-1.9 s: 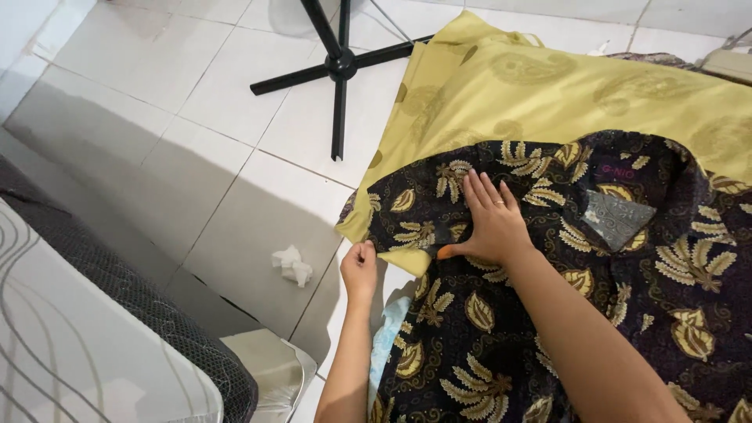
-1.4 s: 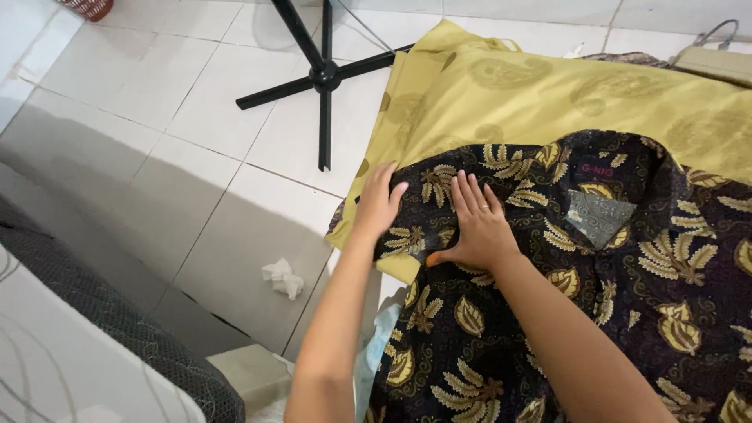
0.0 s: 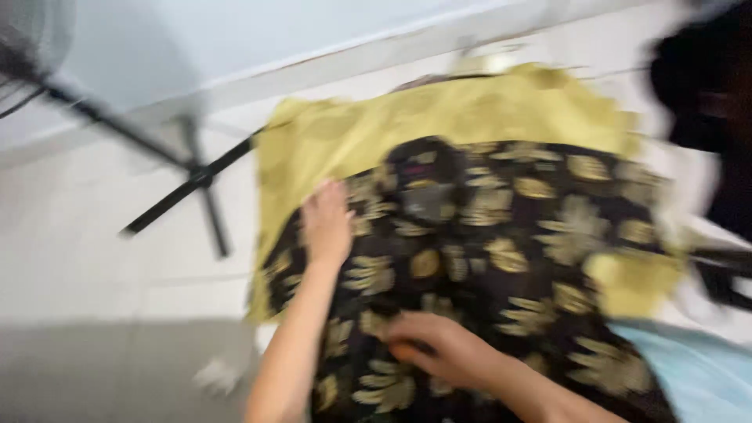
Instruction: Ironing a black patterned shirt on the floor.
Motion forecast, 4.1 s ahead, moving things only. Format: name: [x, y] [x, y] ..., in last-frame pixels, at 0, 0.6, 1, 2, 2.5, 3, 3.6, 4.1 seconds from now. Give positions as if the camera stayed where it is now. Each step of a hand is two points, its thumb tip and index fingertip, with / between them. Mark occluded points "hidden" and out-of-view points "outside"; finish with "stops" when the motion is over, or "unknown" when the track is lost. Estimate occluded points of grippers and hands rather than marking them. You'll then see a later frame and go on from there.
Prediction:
black corded iron: [723, 270] [747, 261] outside [586, 184] [594, 199] [551, 206] [510, 165] [512, 248]
left hand: [352, 215]/[337, 183] [501, 313]/[508, 273] [538, 367]/[544, 351] [467, 270]/[466, 238] [467, 272]/[467, 240] [444, 246]/[431, 220] [421, 246]/[413, 214] [422, 246]/[412, 215]
right hand: [403, 354]/[392, 337] [742, 301]/outside outside [565, 170]/[597, 158] [576, 189]/[601, 176] [526, 218]/[559, 202] [472, 160]/[513, 151] [492, 268]/[521, 245]

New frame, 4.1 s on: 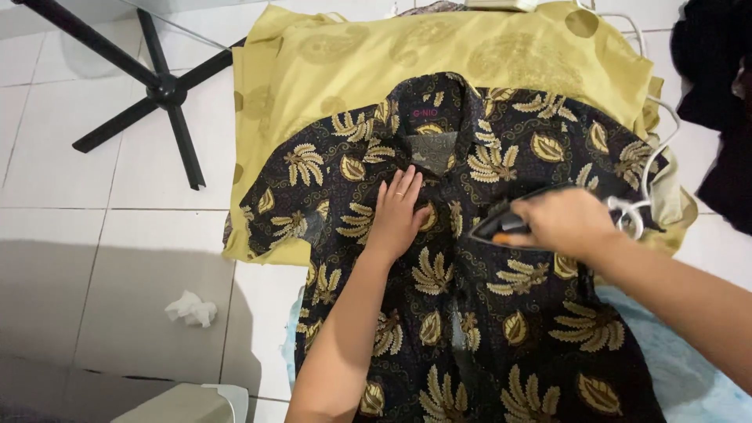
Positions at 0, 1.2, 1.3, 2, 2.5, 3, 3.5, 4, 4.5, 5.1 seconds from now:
black corded iron: [531, 221] [540, 200] [542, 200] [552, 200] [528, 210] [500, 206] [499, 206] [497, 220] [505, 238] [544, 255]
left hand: [425, 207]/[419, 171] [465, 223]/[453, 223] [465, 221]/[453, 223] [457, 218]/[447, 215] [462, 245]/[441, 233] [465, 266]/[446, 250] [460, 276]/[449, 272] [406, 276]/[402, 270] [382, 261]/[379, 258] [392, 254]/[380, 214]
right hand: [503, 240]/[537, 218] [500, 195]/[540, 180] [501, 196]/[543, 181] [508, 199]/[543, 183] [489, 225]/[511, 202] [462, 216]/[490, 192] [463, 216]/[493, 196] [457, 230]/[488, 210] [461, 249]/[494, 234] [513, 283]/[537, 258]

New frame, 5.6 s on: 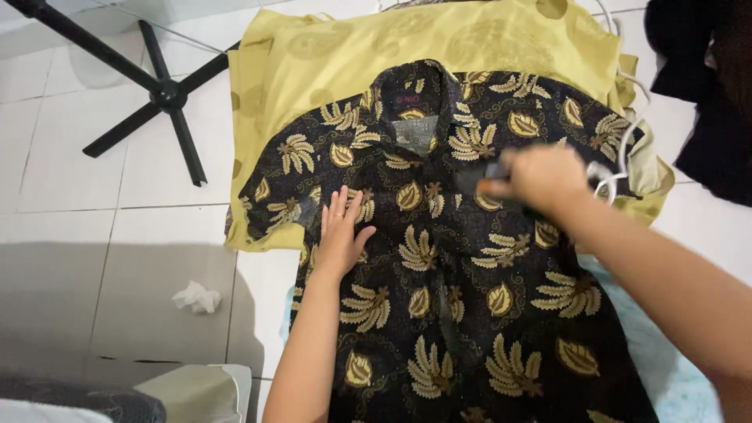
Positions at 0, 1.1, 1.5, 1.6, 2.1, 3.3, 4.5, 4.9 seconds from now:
black corded iron: [517, 184] [523, 194] [517, 192] [521, 171] [509, 193] [369, 182] [354, 154] [353, 164]
left hand: [372, 228]/[360, 191] [368, 223]/[357, 191] [368, 223]/[358, 191] [369, 222]/[358, 191] [368, 222]/[359, 192] [307, 214]/[305, 235] [317, 224]/[314, 239] [313, 222]/[313, 234]
right hand: [481, 193]/[517, 177] [492, 213]/[526, 194] [487, 198]/[520, 176] [488, 180]/[525, 163] [480, 208]/[507, 183] [337, 186]/[367, 164] [328, 130]/[353, 123] [318, 149]/[349, 136]

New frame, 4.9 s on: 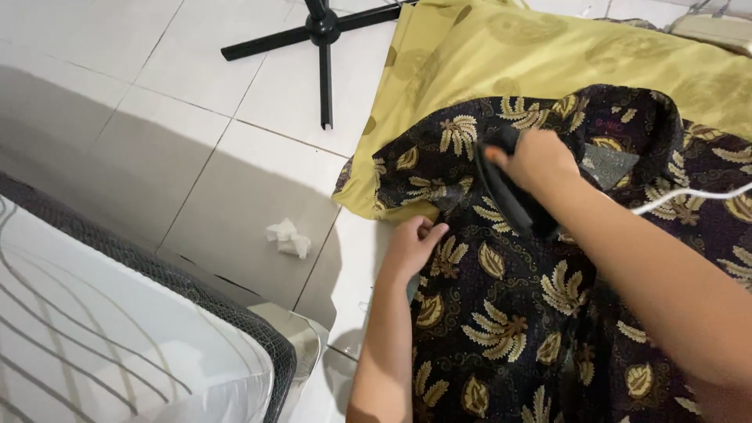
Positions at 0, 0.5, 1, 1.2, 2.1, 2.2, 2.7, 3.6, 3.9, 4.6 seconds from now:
black corded iron: [516, 183] [499, 155] [510, 210] [525, 218] outside [724, 264] [709, 264] [741, 212] [750, 173] hidden
left hand: [446, 227]/[436, 237] [436, 223]/[431, 234] [413, 207]/[419, 223] [437, 216]/[429, 228] [445, 229]/[429, 239] [446, 229]/[430, 239] [444, 228]/[429, 238] [444, 229]/[428, 239] [442, 229]/[427, 240] [426, 223]/[412, 228]
right hand: [486, 153]/[521, 151] [463, 137]/[500, 125] [475, 197]/[505, 186] [487, 219]/[515, 202] outside [680, 266]/[708, 249] [650, 270]/[679, 252] [702, 179]/[743, 183] [718, 141]/outside unknown

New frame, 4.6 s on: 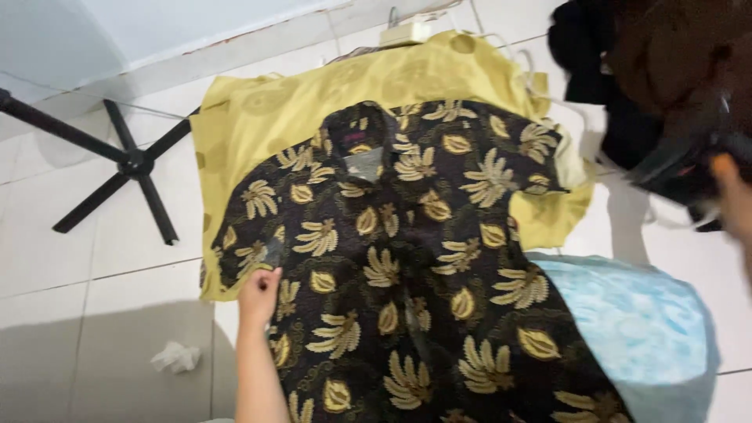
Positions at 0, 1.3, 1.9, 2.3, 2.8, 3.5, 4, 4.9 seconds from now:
black shirt with gold leaf pattern: [403, 268] [403, 268] [403, 268] [395, 265] [354, 148] [351, 156] stops
left hand: [278, 271]/[272, 281] [371, 235]/[357, 203] [288, 203]/[253, 177] [275, 182]/[264, 180] unknown

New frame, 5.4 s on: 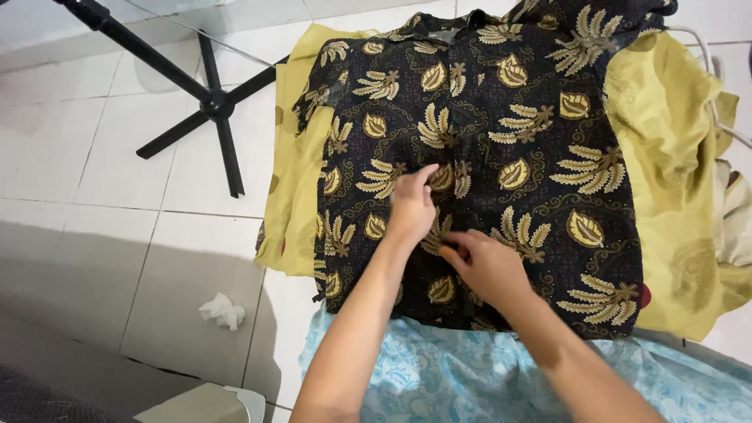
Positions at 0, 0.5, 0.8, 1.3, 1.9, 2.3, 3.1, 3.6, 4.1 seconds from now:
black shirt with gold leaf pattern: [461, 153] [454, 156] [456, 157] [456, 157] [462, 145] [474, 142] [458, 150] stops
black corded iron: hidden hidden hidden outside outside outside [710, 220] [575, 147] [509, 151]
left hand: [430, 188]/[437, 168] [445, 193]/[449, 184] [453, 199]/[444, 171] [341, 262]/[311, 249] [330, 269]/[322, 270] [335, 278]/[323, 272] [465, 272]/[445, 262] [469, 270]/[457, 274] [460, 269]/[448, 275]
right hand: [446, 247]/[450, 234] [447, 244]/[451, 207] [447, 279]/[446, 250] [656, 311]/[672, 297] [623, 297]/[647, 309] [635, 317]/[667, 310] unknown

